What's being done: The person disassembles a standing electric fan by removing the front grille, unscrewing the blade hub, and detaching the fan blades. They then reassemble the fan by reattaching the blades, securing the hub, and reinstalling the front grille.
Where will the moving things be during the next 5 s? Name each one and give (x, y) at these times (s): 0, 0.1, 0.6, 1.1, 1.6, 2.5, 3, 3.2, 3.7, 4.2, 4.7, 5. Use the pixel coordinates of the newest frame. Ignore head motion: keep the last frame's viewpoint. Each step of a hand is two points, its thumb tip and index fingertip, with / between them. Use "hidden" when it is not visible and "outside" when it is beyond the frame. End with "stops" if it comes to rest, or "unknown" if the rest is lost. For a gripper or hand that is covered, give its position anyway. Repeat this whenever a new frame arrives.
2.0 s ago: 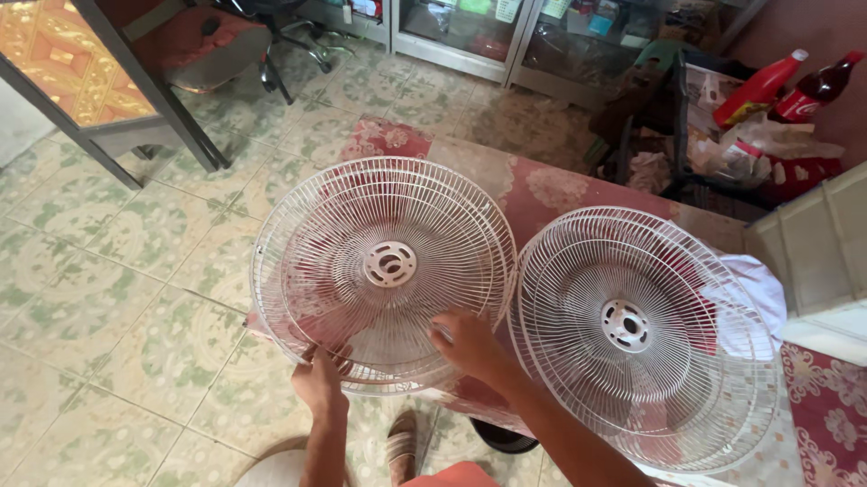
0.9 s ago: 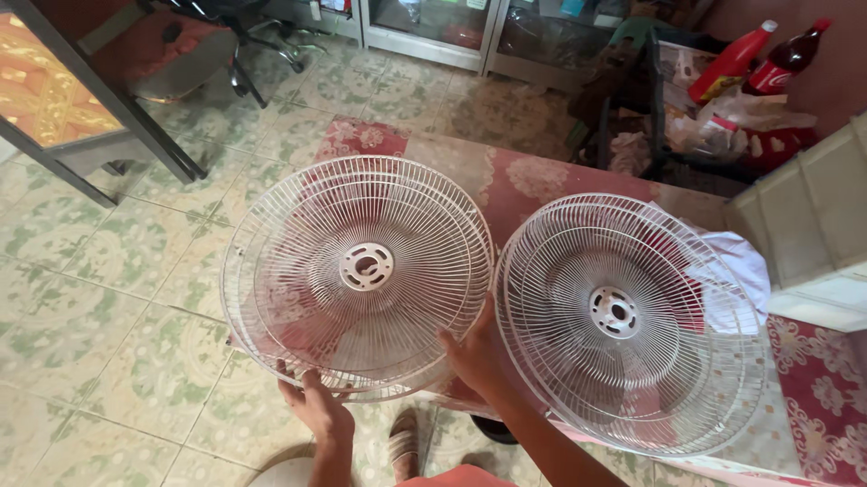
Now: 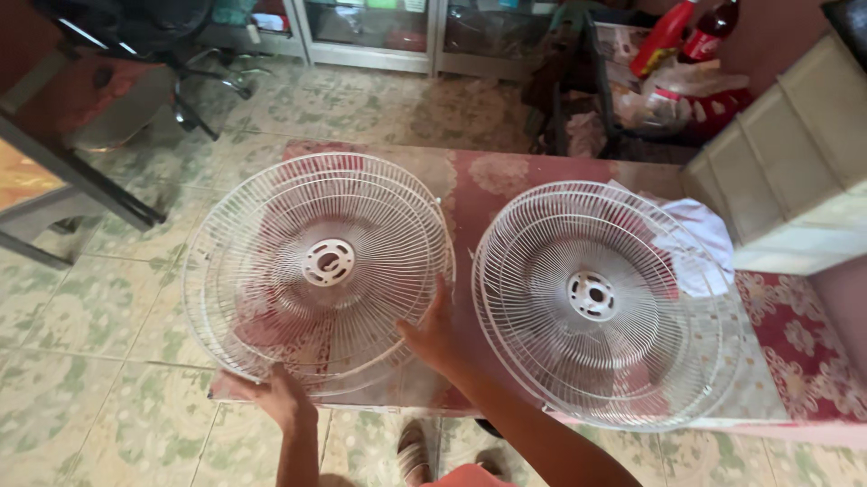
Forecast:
white and red cloth: (692, 246) (692, 246) (692, 246) (692, 246) (692, 246) (692, 246) (692, 246) (692, 246) (695, 234) (717, 235) (817, 216) (833, 223)
left hand: (279, 365)/(224, 365) (276, 364)/(215, 366) (307, 351)/(268, 331) (393, 340)/(394, 319) (514, 328)/(517, 301) (597, 306)/(593, 278) (601, 312)/(591, 288) (606, 309)/(593, 282) (625, 313)/(606, 286) (638, 305)/(619, 277) (617, 282)/(599, 276) (614, 287)/(597, 284)
right hand: (399, 321)/(442, 275) (396, 322)/(437, 274) (400, 314)/(436, 270) (467, 311)/(481, 291) (557, 323)/(566, 303) (718, 265)/(719, 260) (708, 258)/(704, 247) (700, 264)/(692, 258) (718, 283)/(705, 260) (761, 243)/(758, 244) outside outside

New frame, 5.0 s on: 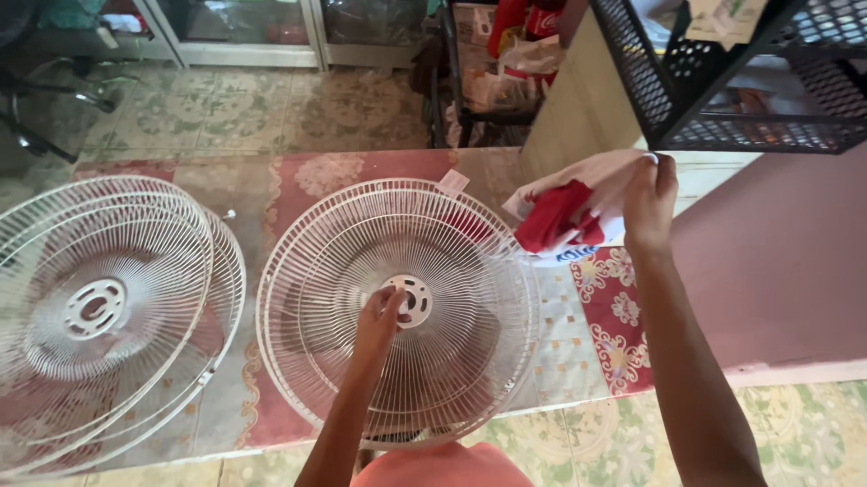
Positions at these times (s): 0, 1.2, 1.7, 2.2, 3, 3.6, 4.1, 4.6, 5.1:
white and red cloth: (569, 210) (496, 307) (500, 318) (475, 350) (474, 381) (470, 377) (474, 370) (522, 336) (587, 273)
small white plastic ring nut: (398, 287) (403, 295) (408, 305) (419, 298) (415, 304) (422, 299) (422, 301) (432, 294) (463, 269)
left hand: (399, 293)/(397, 290) (381, 280)/(406, 297) (392, 280)/(402, 294) (420, 302)/(417, 284) (402, 291)/(417, 303) (408, 291)/(429, 301) (403, 296)/(427, 301) (413, 291)/(443, 297) (446, 263)/(478, 271)
right hand: (650, 160)/(636, 157) (424, 324)/(403, 308) (421, 331)/(404, 312) (442, 303)/(427, 303) (431, 331)/(413, 310) (479, 332)/(489, 295) (521, 387)/(520, 344) (596, 323)/(600, 316) (670, 235)/(672, 221)

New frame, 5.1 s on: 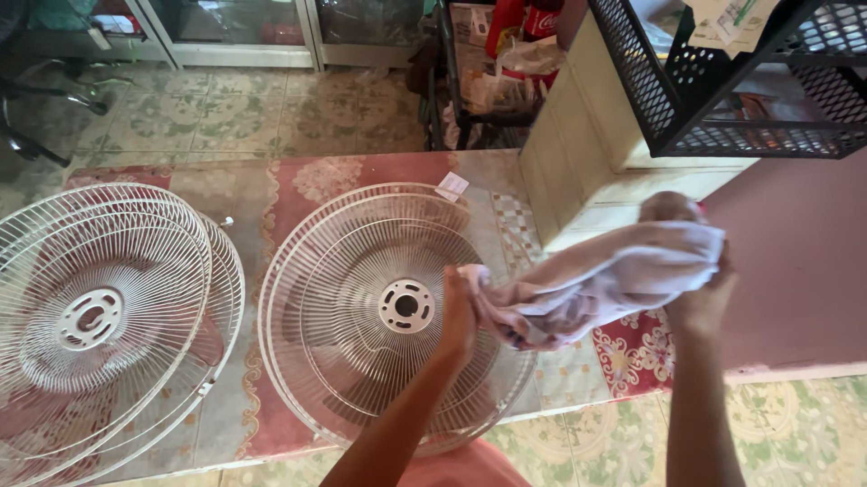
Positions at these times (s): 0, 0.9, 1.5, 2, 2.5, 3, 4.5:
white and red cloth: (596, 281) (387, 304) (414, 295) (413, 295) (421, 296) (422, 297) (425, 305)
small white plastic ring nut: (467, 275) (351, 284) (371, 298) (381, 297) (390, 309) (392, 305) (403, 310)
left hand: (451, 269)/(482, 276) (336, 281)/(360, 286) (346, 291)/(382, 291) (359, 282)/(386, 303) (356, 293)/(386, 302) (374, 295)/(385, 301) (399, 321)/(404, 299)
right hand: (679, 243)/(680, 229) (400, 333)/(399, 278) (405, 295)/(404, 288) (392, 311)/(393, 299) (408, 343)/(378, 328) (401, 337)/(388, 320) (416, 337)/(406, 329)

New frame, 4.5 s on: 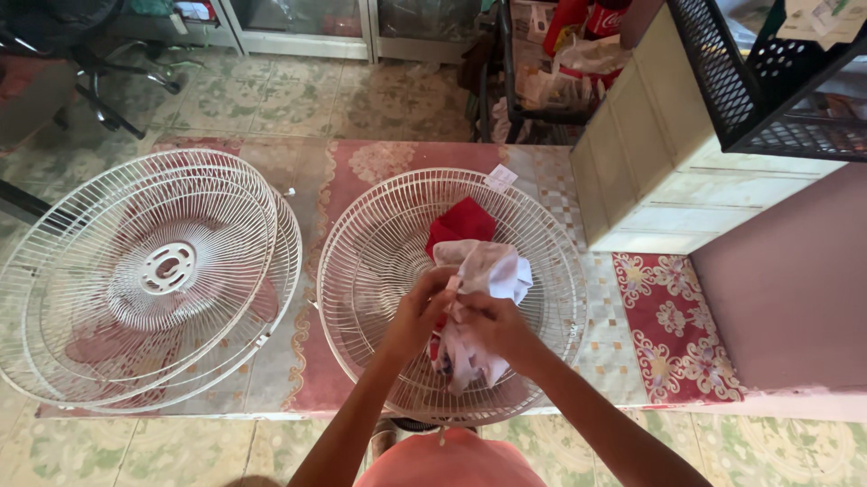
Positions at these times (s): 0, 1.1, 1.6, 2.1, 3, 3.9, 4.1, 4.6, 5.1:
left hand: (450, 292)/(455, 273) (429, 277)/(436, 276) (437, 291)/(438, 285) (446, 291)/(445, 280) (454, 291)/(442, 290) (450, 293)/(442, 288) (443, 290)/(440, 282) (445, 292)/(446, 283) (448, 313)/(456, 289)
right hand: (463, 311)/(453, 303) (466, 310)/(457, 293) (474, 293)/(475, 279) (459, 285)/(450, 268) (460, 288)/(459, 279) (466, 278)/(462, 268) (490, 267)/(478, 263) (466, 289)/(460, 282) (468, 300)/(465, 292)

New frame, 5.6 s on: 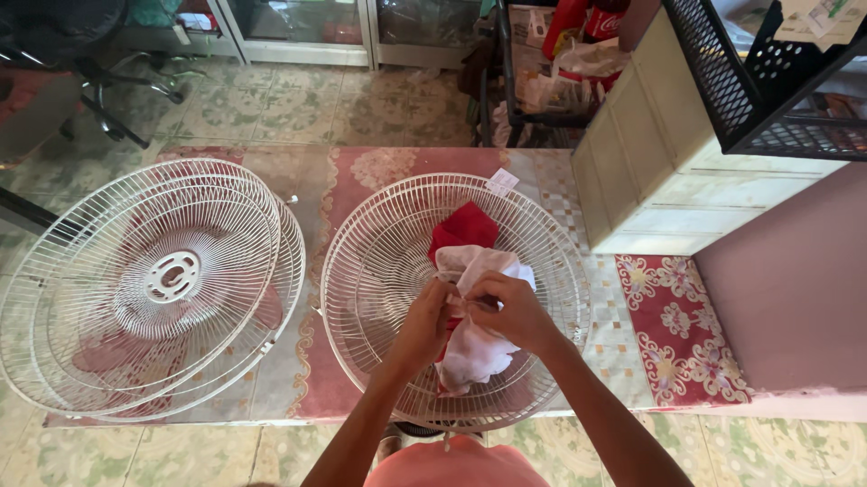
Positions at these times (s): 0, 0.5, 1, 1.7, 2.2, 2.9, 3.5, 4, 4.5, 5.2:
left hand: (449, 306)/(455, 295) (454, 314)/(461, 299) (437, 285)/(440, 280) (454, 294)/(441, 267) (469, 306)/(454, 263) (469, 313)/(448, 274) (475, 320)/(450, 275) (475, 319)/(449, 277) (472, 312)/(451, 278) (472, 298)/(462, 269)
right hand: (471, 309)/(470, 301) (471, 302)/(474, 301) (485, 288)/(486, 286) (474, 291)/(473, 279) (480, 290)/(478, 281) (481, 299)/(479, 288) (473, 296)/(474, 288) (473, 297)/(474, 290) (477, 300)/(479, 294) (477, 291)/(477, 279)

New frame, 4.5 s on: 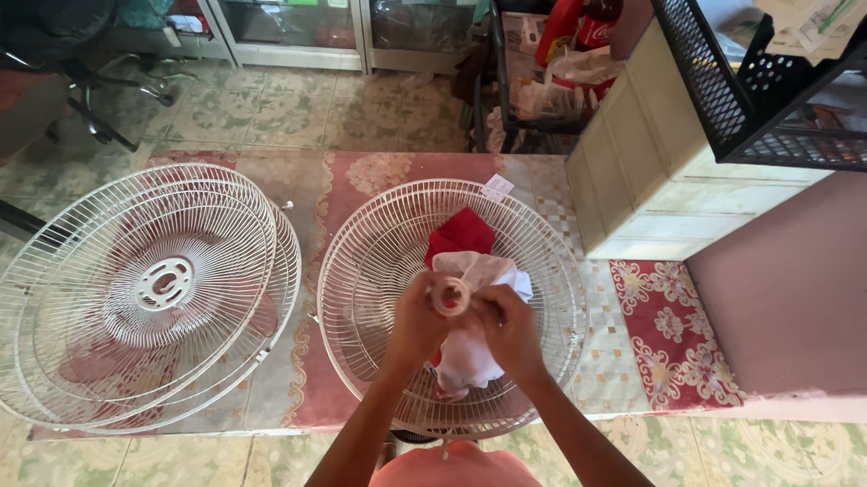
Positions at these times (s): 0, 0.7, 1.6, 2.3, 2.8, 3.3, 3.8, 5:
left hand: (471, 316)/(451, 282) (471, 301)/(461, 273) (468, 305)/(452, 273) (466, 304)/(454, 273) (464, 304)/(448, 272) (468, 295)/(464, 270) (454, 295)/(463, 287) (442, 288)/(466, 290)
right hand: (476, 304)/(478, 297) (477, 295)/(477, 283) (477, 296)/(475, 285) (478, 295)/(475, 285) (476, 293)/(472, 284) (492, 296)/(492, 286) (473, 296)/(467, 282) (472, 297)/(468, 283)

